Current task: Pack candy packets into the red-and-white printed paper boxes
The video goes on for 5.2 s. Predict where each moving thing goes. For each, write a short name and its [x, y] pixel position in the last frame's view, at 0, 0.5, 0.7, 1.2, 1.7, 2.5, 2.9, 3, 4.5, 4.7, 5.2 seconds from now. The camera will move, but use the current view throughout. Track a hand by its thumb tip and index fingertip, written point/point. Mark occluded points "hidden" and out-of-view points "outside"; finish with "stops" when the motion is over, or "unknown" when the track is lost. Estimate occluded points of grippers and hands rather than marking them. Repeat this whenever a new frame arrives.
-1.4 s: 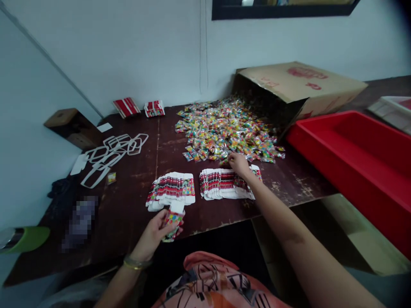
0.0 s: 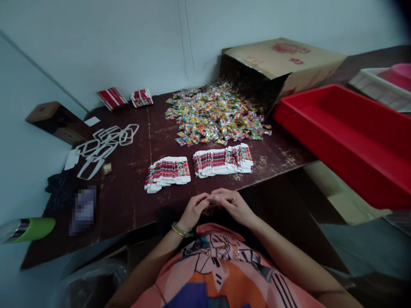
red-and-white printed paper box: [211, 202] [218, 216] [232, 211] hidden hidden hidden hidden hidden hidden hidden hidden
red-and-white printed paper box: [245, 157] [245, 157] [245, 157] [245, 157] [210, 192] [210, 216] [209, 228] [211, 230] [205, 186] [216, 184] [221, 190]
clear candy packet: hidden hidden hidden hidden hidden hidden hidden hidden [262, 135] [264, 148] [225, 180]
left hand: [210, 201]/[215, 202] [220, 207]/[224, 201] [225, 206]/[228, 199] [227, 213]/[228, 209] [213, 192]/[218, 186] [217, 209]/[212, 212] [206, 221]/[207, 217] [205, 221]/[208, 220] [210, 191]/[209, 187] [222, 187]/[220, 180] [225, 199]/[223, 185]
right hand: [215, 200]/[208, 201] [223, 210]/[217, 202] [244, 202]/[238, 199] [249, 160]/[246, 152] [225, 194]/[220, 189] [216, 205]/[215, 201] [216, 212]/[213, 209] [215, 215]/[211, 211] [260, 140]/[258, 136] [263, 149]/[262, 146] [226, 181]/[223, 180]

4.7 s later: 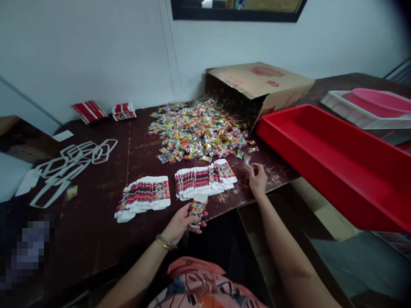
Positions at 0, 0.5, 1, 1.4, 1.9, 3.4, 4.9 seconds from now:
red-and-white printed paper box: [196, 213] [201, 221] [195, 229] [195, 230] [196, 221] hidden hidden
red-and-white printed paper box: [226, 172] [226, 172] [226, 172] [226, 172] [226, 172] [226, 172] [188, 227]
clear candy packet: [249, 168] [206, 208] hidden hidden hidden hidden hidden
left hand: [202, 216]/[202, 206] [206, 231]/[206, 211] [196, 219]/[204, 220] [198, 225]/[205, 220] [200, 226]/[204, 217] [208, 224]/[210, 219] [194, 232]/[194, 218]
right hand: [247, 169]/[247, 166] [206, 209]/[204, 208] [201, 222]/[197, 211] [200, 221]/[196, 218] [203, 217]/[199, 215] [234, 221]/[237, 224] [194, 226]/[190, 224]

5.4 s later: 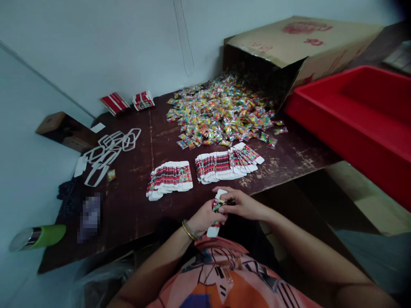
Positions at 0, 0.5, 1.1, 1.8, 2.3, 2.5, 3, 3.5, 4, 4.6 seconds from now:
red-and-white printed paper box: [217, 211] [220, 218] [219, 226] [222, 237] [220, 236] [222, 237] [203, 236] [220, 191] [223, 204] [220, 206]
clear candy packet: [272, 143] [272, 143] [272, 143] [272, 143] [272, 143] [272, 143] [268, 145] [238, 183] [227, 196] hidden
left hand: [230, 217]/[227, 211] [228, 220]/[223, 224] [217, 217]/[211, 203] [219, 226]/[223, 208] [221, 230]/[227, 218] [222, 232]/[227, 220] [199, 241]/[209, 235] [227, 197]/[225, 187] [227, 216]/[230, 202] [218, 197]/[226, 203]
right hand: [220, 212]/[220, 211] [223, 213]/[223, 194] [223, 216]/[220, 201] [219, 217]/[223, 231] [218, 219]/[217, 223] [220, 219]/[218, 223] [259, 148]/[257, 146] [242, 182]/[238, 176] [232, 200]/[227, 200] [224, 201]/[220, 192]

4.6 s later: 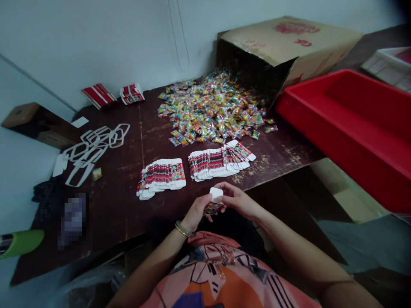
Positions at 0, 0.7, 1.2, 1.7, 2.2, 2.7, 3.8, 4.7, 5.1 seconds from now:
red-and-white printed paper box: [214, 204] [213, 205] [218, 207] [217, 202] [211, 208] [275, 205] hidden hidden hidden
red-and-white printed paper box: [245, 152] [245, 152] [245, 152] [245, 152] [245, 152] [245, 152] [211, 208] [216, 221] [218, 233]
left hand: [212, 194]/[220, 200] [214, 205]/[222, 199] [218, 205]/[224, 201] [215, 200]/[220, 200] [212, 206]/[218, 197] [218, 204]/[221, 194] [224, 211]/[224, 204] [222, 229]/[217, 216] [217, 224]/[213, 203]
right hand: [218, 198]/[214, 189] [216, 198]/[212, 198] [223, 196]/[218, 203] [219, 200]/[214, 197] [217, 199]/[208, 196] [253, 174]/[248, 171] [210, 206]/[212, 204] [224, 208]/[217, 215] [220, 230]/[214, 222]

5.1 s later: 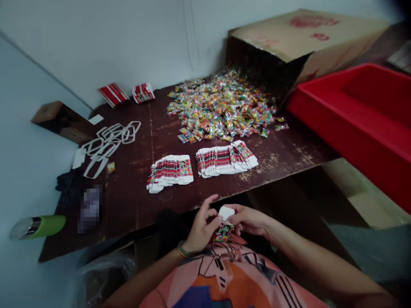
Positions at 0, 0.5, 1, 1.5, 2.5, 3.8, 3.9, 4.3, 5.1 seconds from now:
red-and-white printed paper box: [224, 227] [219, 227] [209, 226] [204, 182] [216, 195] hidden hidden hidden hidden
red-and-white printed paper box: hidden hidden hidden hidden [247, 153] [244, 151] [244, 151] [219, 181] [222, 206]
left hand: [224, 217]/[220, 198] [219, 224]/[225, 208] [214, 224]/[217, 211] [210, 184]/[207, 180] [216, 189]/[222, 192] [229, 193]/[233, 191] [228, 192]/[232, 190] [224, 181]/[227, 175] [226, 200]/[223, 200]
right hand: [227, 224]/[221, 216] [218, 216]/[210, 217] [232, 185]/[226, 179] [266, 137]/[263, 137] [222, 190]/[216, 184] [247, 158]/[246, 147] [247, 158]/[244, 148] [227, 199]/[219, 193] [226, 198]/[225, 187]

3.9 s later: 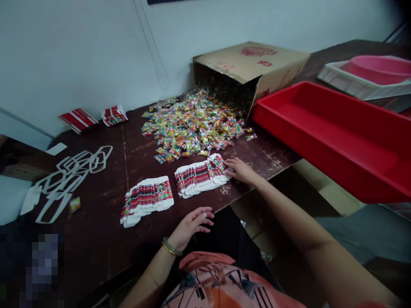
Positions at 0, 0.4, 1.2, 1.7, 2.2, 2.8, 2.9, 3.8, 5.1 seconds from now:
red-and-white printed paper box: [221, 166] [196, 205] [201, 234] [205, 252] [197, 259] [200, 253] [201, 251] hidden [199, 225]
left hand: [208, 214]/[213, 210] [202, 204]/[205, 195] [207, 224]/[205, 223] [205, 242]/[210, 237] [196, 242]/[202, 226] [203, 249]/[202, 225] [204, 249]/[202, 224] unknown
right hand: [225, 172]/[221, 163] [207, 222]/[199, 217] [206, 222]/[205, 210] [212, 246]/[207, 237] [197, 243]/[197, 250] [199, 236]/[197, 237] [200, 235]/[198, 237] [248, 144]/[248, 140] [207, 216]/[204, 209]

